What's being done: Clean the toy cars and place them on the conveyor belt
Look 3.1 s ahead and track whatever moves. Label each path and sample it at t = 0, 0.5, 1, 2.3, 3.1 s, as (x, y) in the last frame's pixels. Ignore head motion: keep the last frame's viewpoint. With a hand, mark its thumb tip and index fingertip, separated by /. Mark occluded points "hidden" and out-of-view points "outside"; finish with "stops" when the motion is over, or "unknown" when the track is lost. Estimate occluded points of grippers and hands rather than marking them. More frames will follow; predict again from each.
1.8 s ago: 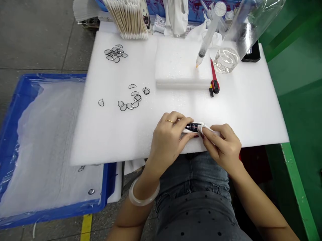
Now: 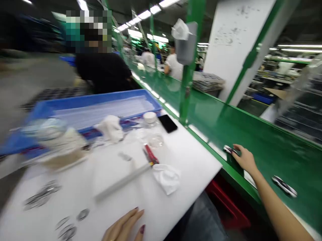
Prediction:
black and white toy car: (231, 151) (239, 160) (239, 160) (239, 160) hidden
black and white toy car: (284, 186) (288, 187) (256, 145) (145, 220) (145, 219)
clear plastic syringe: (125, 157) (125, 157) (125, 157) (132, 195) (147, 205)
right hand: (234, 153)/(234, 147) (289, 189)/(290, 181) (255, 148)/(256, 140) (127, 195)/(131, 203) (150, 188)/(160, 208)

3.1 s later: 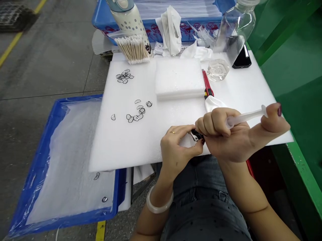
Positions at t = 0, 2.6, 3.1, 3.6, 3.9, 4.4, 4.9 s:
black and white toy car: (197, 135) (194, 128) stops
white wiping cloth: (214, 104) (246, 104) (259, 120) (274, 141) (237, 147) (223, 158) (216, 147)
clear plastic syringe: (234, 120) (200, 50) stops
small black-rimmed clear window piece: hidden hidden hidden (134, 118) (178, 128) (201, 132) (189, 138)
right hand: (264, 97)/(231, 135) (276, 84)/(268, 87) unknown

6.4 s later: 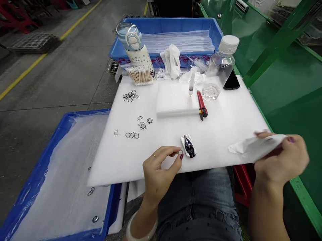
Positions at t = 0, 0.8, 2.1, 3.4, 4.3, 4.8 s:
black and white toy car: (188, 146) (188, 146) (188, 146) outside hidden hidden
white wiping cloth: (257, 147) (200, 146) (208, 147) (229, 124) stops
small black-rimmed clear window piece: (180, 153) (186, 148) hidden hidden hidden hidden
left hand: (180, 155)/(181, 151) (186, 151)/(186, 144) (186, 151)/(186, 137) unknown
right hand: (277, 140)/(276, 146) (196, 145)/(199, 149) (203, 144)/(203, 149) (258, 109)/(257, 102) (212, 101)/(211, 91) (213, 100)/(211, 91)

